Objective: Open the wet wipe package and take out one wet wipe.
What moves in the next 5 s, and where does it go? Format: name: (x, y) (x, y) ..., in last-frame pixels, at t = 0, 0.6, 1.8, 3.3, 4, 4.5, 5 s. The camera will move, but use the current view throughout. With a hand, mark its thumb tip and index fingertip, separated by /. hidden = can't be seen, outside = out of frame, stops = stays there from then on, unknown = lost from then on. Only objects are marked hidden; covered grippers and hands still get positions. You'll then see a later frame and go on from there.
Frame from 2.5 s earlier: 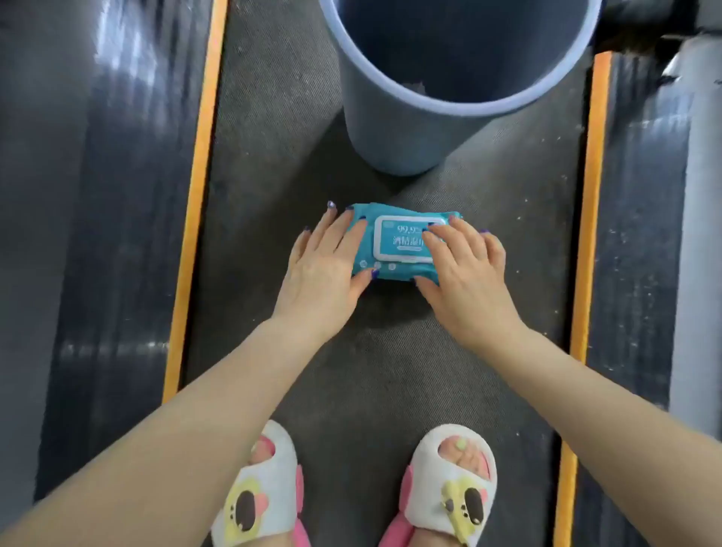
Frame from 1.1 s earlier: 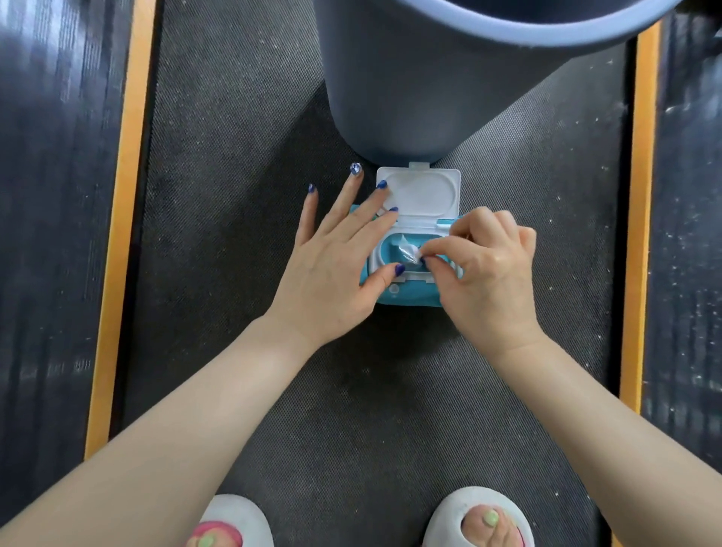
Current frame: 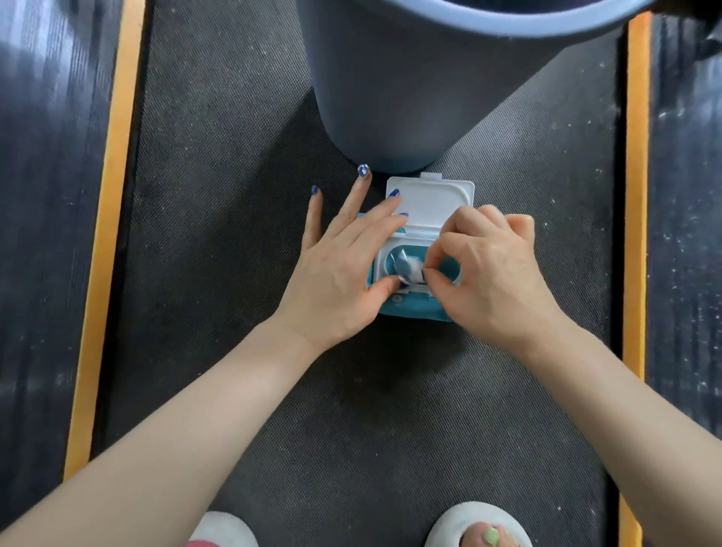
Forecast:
teal wet wipe package: (421, 274) (424, 269) (429, 273) (439, 275) (441, 274) (462, 286) (463, 290)
white wet wipe: (414, 270) (428, 266) (438, 266) (469, 250) (555, 217) (590, 216) (570, 235)
left hand: (396, 276)/(395, 214) (401, 273)/(393, 217) (415, 280)/(396, 211) (424, 277)/(406, 210) (426, 276)/(407, 208) (466, 284)/(444, 193) (578, 175)/(596, 154)
right hand: (428, 264)/(432, 268) (450, 253)/(462, 251) (467, 242)/(479, 242) (510, 217)/(514, 226) outside (653, 166)/(647, 174) (640, 163)/(632, 171)

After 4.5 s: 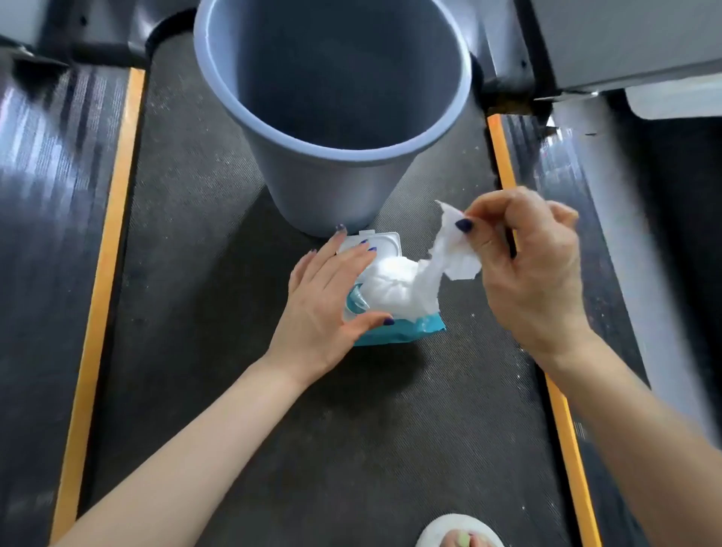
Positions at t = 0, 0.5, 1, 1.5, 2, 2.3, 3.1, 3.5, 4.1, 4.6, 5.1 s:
teal wet wipe package: (386, 311) (386, 313) (386, 313) (386, 313) (386, 313) (369, 306) (357, 308) (358, 308) (365, 306) (363, 299) (359, 282)
white wet wipe: (447, 250) (430, 263) (394, 275) (431, 229) (421, 191) (342, 257) (330, 247) (321, 241) (332, 252) (332, 249) (307, 226)
left hand: (390, 310)/(366, 248) (424, 227)/(430, 215) (372, 277)/(381, 256) (396, 258)/(398, 214) (382, 209)/(398, 198) (311, 263)/(329, 239) (342, 269)/(327, 236) (327, 263)/(314, 222) (346, 311)/(320, 246) (346, 307)/(318, 244) (301, 280)/(307, 236)
right hand: (469, 218)/(471, 222) (451, 218)/(455, 222) (403, 266)/(409, 257) (456, 200)/(456, 204) (437, 172)/(444, 178) (400, 305)/(416, 269) (372, 289)/(390, 267) (377, 286)/(388, 230) (369, 321)/(400, 298) (366, 307)/(395, 289) (372, 285)/(390, 277)

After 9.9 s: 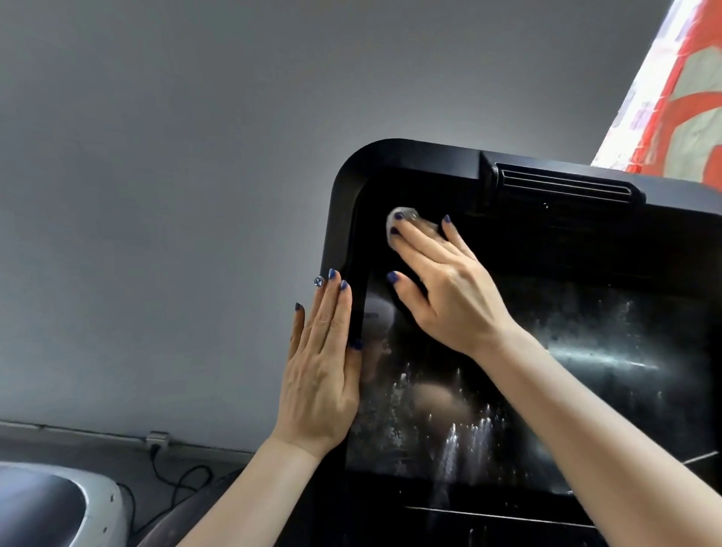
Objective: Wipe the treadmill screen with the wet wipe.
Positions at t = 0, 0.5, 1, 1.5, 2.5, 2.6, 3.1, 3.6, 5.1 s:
white wet wipe: (402, 223) (365, 299) (393, 263) (382, 286) (377, 334) (384, 327) (437, 343) (425, 354) (421, 455)
left hand: (351, 338)/(343, 284) (342, 349)/(337, 295) (344, 358)/(335, 299) (339, 378)/(327, 318) (329, 394)/(321, 333) (330, 394)/(322, 334) (329, 392)/(322, 333) (330, 392)/(320, 334) (336, 404)/(320, 348)
right hand: (400, 267)/(398, 232) (377, 350)/(361, 305) (404, 313)/(389, 270) (385, 338)/(375, 289) (375, 389)/(369, 336) (390, 380)/(380, 332) (443, 394)/(431, 348) (420, 411)/(415, 358) (411, 525)/(416, 454)

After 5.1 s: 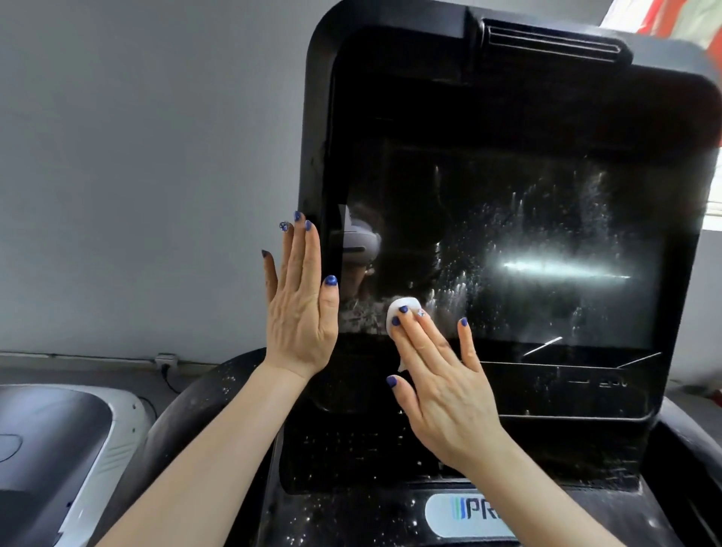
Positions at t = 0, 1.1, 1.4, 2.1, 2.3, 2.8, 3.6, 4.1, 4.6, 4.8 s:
white wet wipe: (404, 316) (406, 165) (543, 134) (525, 148) (524, 193) (430, 261) (411, 304) (392, 325) (441, 240) (457, 207)
left hand: (325, 276)/(306, 227) (340, 278)/(323, 222) (340, 278)/(323, 224) (341, 277)/(324, 226) (341, 279)/(324, 227) (341, 277)/(322, 226) (341, 279)/(323, 228) (341, 279)/(323, 228) (350, 285)/(322, 237) (349, 286)/(322, 238)
right hand: (395, 366)/(399, 317) (405, 221)/(400, 173) (519, 179)/(534, 134) (496, 196)/(511, 148) (503, 242)/(512, 197) (422, 320)/(425, 262) (428, 363)/(412, 306) (413, 383)/(392, 328) (432, 292)/(435, 243) (436, 257)/(450, 208)

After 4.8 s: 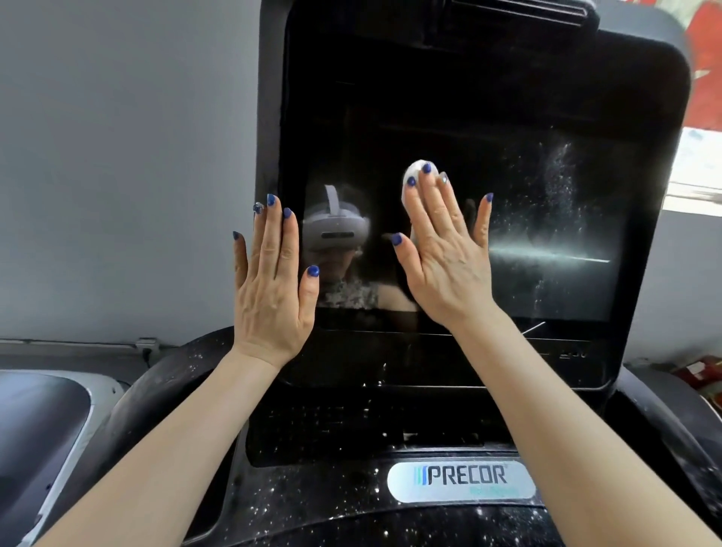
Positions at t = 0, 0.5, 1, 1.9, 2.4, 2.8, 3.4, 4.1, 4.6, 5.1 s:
white wet wipe: (420, 178) (404, 270) (453, 236) (431, 297) (488, 306) (496, 223) (504, 167) (480, 115) (567, 106) (578, 125)
left hand: (309, 258)/(282, 209) (311, 258)/(283, 210) (323, 273)/(301, 222) (325, 278)/(307, 227) (372, 293)/(372, 241) (368, 293)/(368, 244) (369, 293)/(368, 243) (337, 238)/(335, 192) (342, 250)/(350, 206) (345, 251)/(350, 207)
right hand: (399, 229)/(415, 180) (384, 325)/(397, 272) (427, 285)/(447, 237) (407, 356)/(422, 302) (464, 355)/(477, 308) (468, 270)/(491, 225) (478, 213)/(499, 167) (454, 174)/(469, 120) (541, 151)/(557, 104) (549, 167)/(570, 120)

